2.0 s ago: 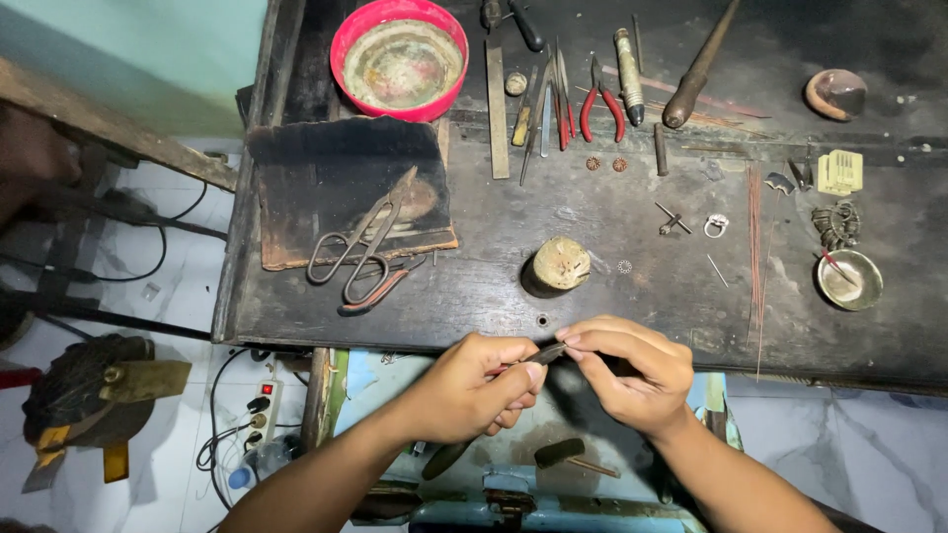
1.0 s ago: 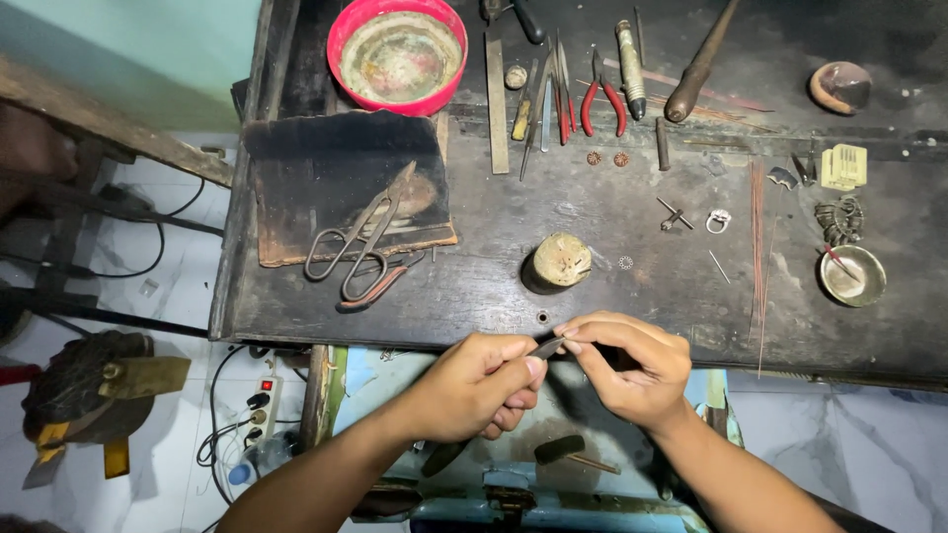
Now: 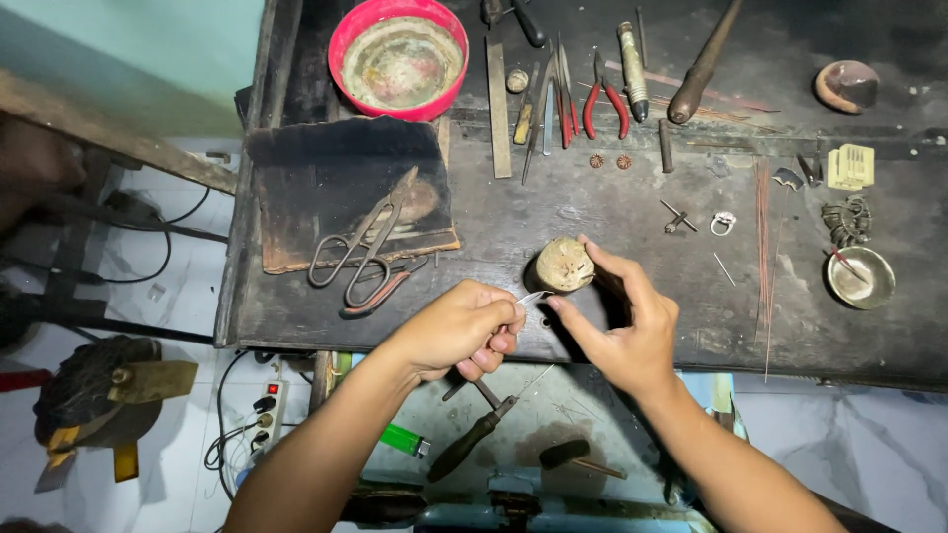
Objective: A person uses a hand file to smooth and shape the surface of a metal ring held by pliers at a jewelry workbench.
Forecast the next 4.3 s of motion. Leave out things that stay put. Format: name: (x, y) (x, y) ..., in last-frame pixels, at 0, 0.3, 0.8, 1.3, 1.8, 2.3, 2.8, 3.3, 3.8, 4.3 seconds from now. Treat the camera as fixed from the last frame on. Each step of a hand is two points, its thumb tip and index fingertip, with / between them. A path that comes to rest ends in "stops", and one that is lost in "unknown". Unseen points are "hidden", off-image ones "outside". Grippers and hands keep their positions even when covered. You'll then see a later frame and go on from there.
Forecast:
red-handled flat pliers: (511, 311) (512, 308) (512, 311) (516, 309) (512, 308) (522, 303) (534, 304) (545, 303) (545, 301) (553, 330)
small silver metal strip: (536, 295) (534, 294) (533, 293) (532, 292) (530, 289) (533, 287) (537, 288) (541, 289) (539, 289) (553, 314)
left hand: (514, 318)/(516, 334) (514, 316)/(515, 332) (521, 317)/(523, 335) (521, 316)/(526, 334) (514, 318)/(524, 333) (521, 318)/(532, 331) (547, 322)/(563, 328) (570, 317)/(579, 317) (576, 307)/(592, 318) (571, 345)/(580, 366)
right hand: (554, 295)/(589, 248) (553, 292)/(590, 254) (563, 296)/(585, 255) (577, 281)/(587, 247) (567, 298)/(590, 242) (584, 279)/(588, 249) (584, 280)/(588, 250) (599, 285)/(591, 256) (610, 293)/(588, 254) (624, 298)/(630, 273)

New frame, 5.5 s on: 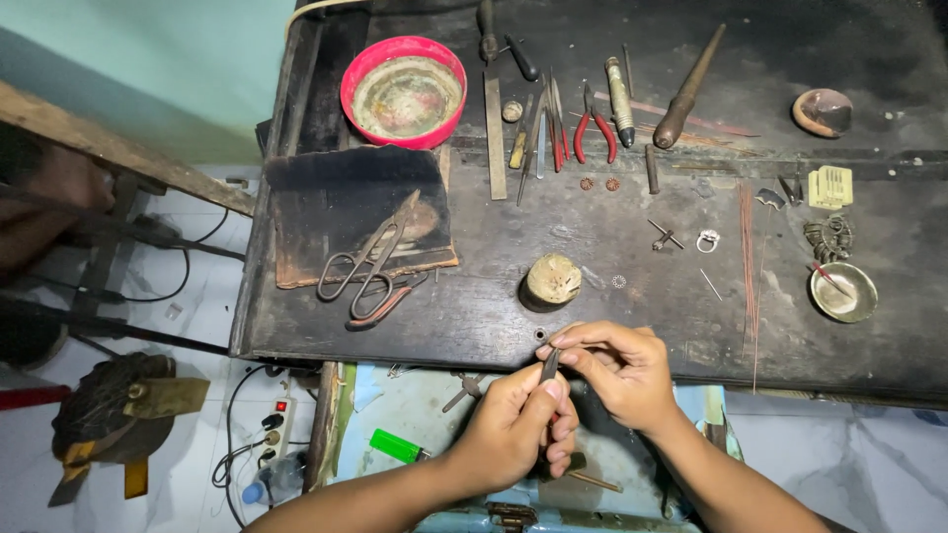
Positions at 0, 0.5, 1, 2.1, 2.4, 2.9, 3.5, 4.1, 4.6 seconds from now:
red-handled flat pliers: (550, 375) (536, 399) (402, 305) (479, 343) (531, 405) (508, 414) (437, 447) (415, 390) (432, 381)
jeweler's saw with wooden handle: (468, 391) (468, 391) (468, 391) (468, 391) (468, 391) (471, 405) (399, 432) (392, 382) (403, 378)
left hand: (563, 382)/(561, 413) (547, 387)/(562, 406) (393, 285)/(420, 286) (492, 346)/(513, 344) (548, 416)/(539, 421) (476, 431)/(494, 422) (433, 478)/(429, 464) (423, 408)/(411, 405) (438, 400)/(425, 392)
right hand: (563, 352)/(559, 348) (555, 349)/(548, 344) (537, 338)/(534, 336) (537, 348)/(536, 342) (572, 331)/(566, 326) (634, 332)/(611, 340) (536, 475)/(508, 445) (490, 346)/(489, 328) (546, 383)/(526, 370)

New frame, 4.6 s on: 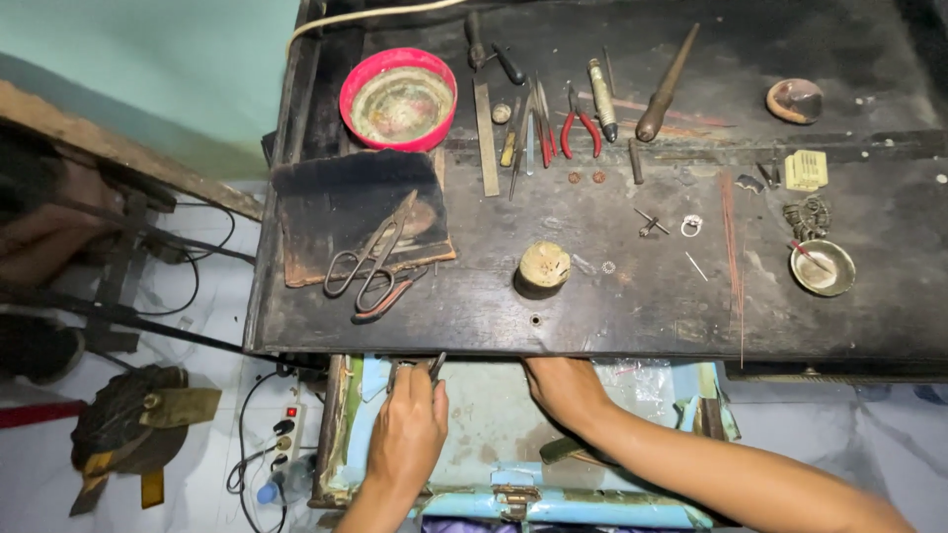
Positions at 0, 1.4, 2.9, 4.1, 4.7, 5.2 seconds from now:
red-handled flat pliers: (436, 370) (432, 294) (641, 215) (463, 159) stops
worn brown-handled cutters: (393, 296) (393, 296) (393, 296) (393, 296) (383, 285) (438, 312)
jeweler's saw with wooden handle: (407, 366) (407, 397) stops
clear ribbed glass dish: hidden (551, 410) (594, 317) stops
left hand: (441, 388)/(429, 381) (456, 288)/(460, 275) (380, 281)/(379, 276) (416, 295)/(396, 282) (417, 295)/(402, 287) (450, 322)/(461, 311)
right hand: (545, 371)/(526, 359) (549, 458)/(552, 385) (671, 146)/(670, 147) (457, 100)/(465, 100) (466, 131)/(473, 116) (577, 354)/(623, 278)

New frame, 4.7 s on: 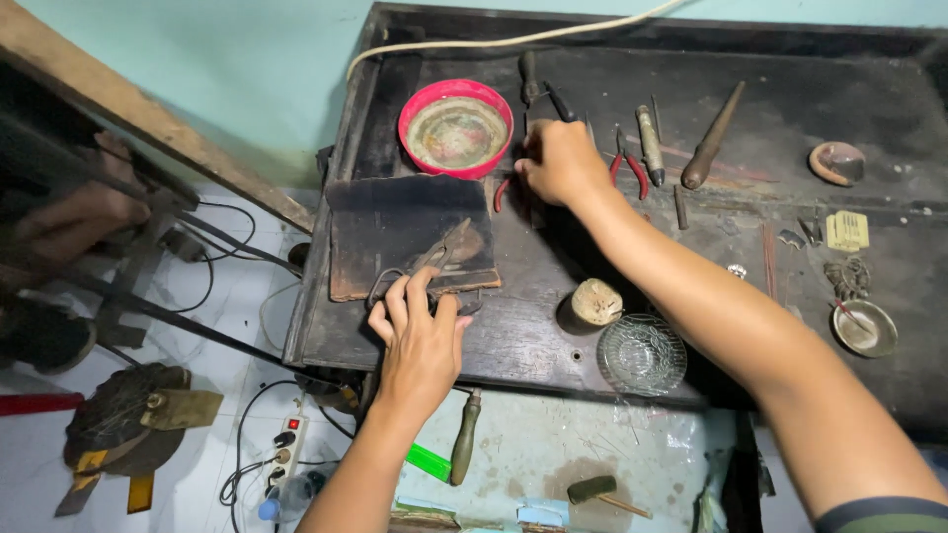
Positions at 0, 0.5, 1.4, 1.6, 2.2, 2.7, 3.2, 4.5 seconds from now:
worn brown-handled cutters: (452, 308) (528, 340) (533, 343) (548, 402) (549, 407) (551, 411) (563, 390) (583, 332)
clear ribbed glass dish: (641, 355) (645, 358) (563, 419) (571, 420) stops
left hand: (466, 319)/(451, 310) (505, 350)/(514, 339) (528, 352)/(526, 343) (547, 425)/(546, 409) (528, 441)/(532, 440) (548, 423)/(559, 413) (551, 389)/(556, 387) (569, 335)/(566, 341)
right hand: (523, 164)/(530, 150) (632, 392)/(684, 320) (556, 462)/(565, 406) (590, 422)/(593, 417) (566, 372)/(568, 370) (577, 366)/(578, 370) (560, 367)/(565, 370) (618, 354)/(619, 355)

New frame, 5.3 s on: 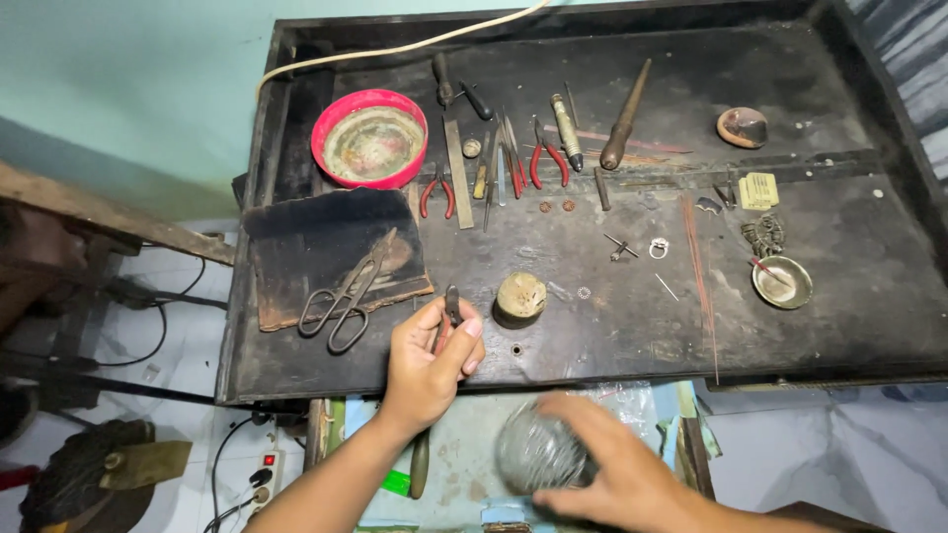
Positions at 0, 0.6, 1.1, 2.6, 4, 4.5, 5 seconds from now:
worn brown-handled cutters: (449, 317) (451, 315) (479, 323) (514, 365) (511, 378) stops
clear ribbed glass dish: (541, 450) (582, 306) (568, 282) stops
small silver metal strip: hidden hidden hidden (537, 330) (543, 348) (542, 351) (532, 346)
left hand: (475, 322)/(472, 329) (480, 320)/(484, 320) (502, 333)/(506, 334) (526, 378)/(545, 364) (526, 386)/(545, 379) (526, 385)/(538, 390) (517, 378)/(524, 391)
right hand: (538, 499)/(540, 411) (565, 347)/(597, 260) (546, 316)/(542, 302) (551, 312)/(550, 324) (551, 331)/(551, 347) (547, 332)/(550, 350) (540, 339)/(533, 347)

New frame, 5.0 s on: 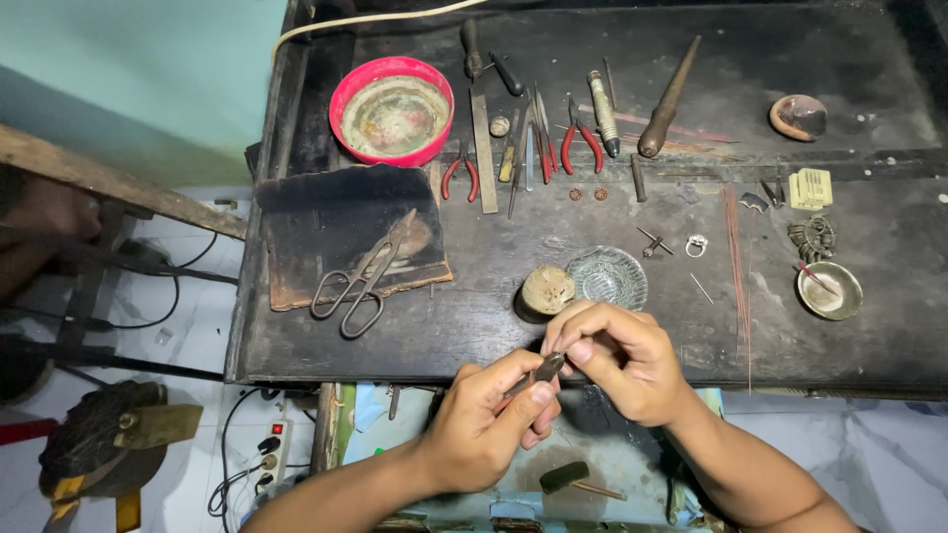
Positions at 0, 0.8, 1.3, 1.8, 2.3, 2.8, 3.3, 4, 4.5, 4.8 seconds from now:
worn brown-handled cutters: (536, 378) (538, 381) (473, 311) (478, 318) (489, 315) (493, 326) (482, 311) (477, 307) (476, 306) (486, 314)
left hand: (546, 385)/(551, 398) (552, 389)/(550, 405) (495, 336)/(493, 314) (475, 347)/(481, 317) (483, 354)/(487, 324) (485, 367)/(485, 336) (474, 340)/(480, 319) (484, 332)/(487, 322) (480, 330)/(483, 319) (482, 346)/(487, 332)
right hand: (573, 345)/(563, 351) (569, 344)/(566, 354) (619, 266)/(617, 269) (622, 281)/(621, 279) (641, 223)/(644, 226) (632, 228)/(638, 235) (632, 228)/(637, 236) (614, 251)/(619, 255) stops

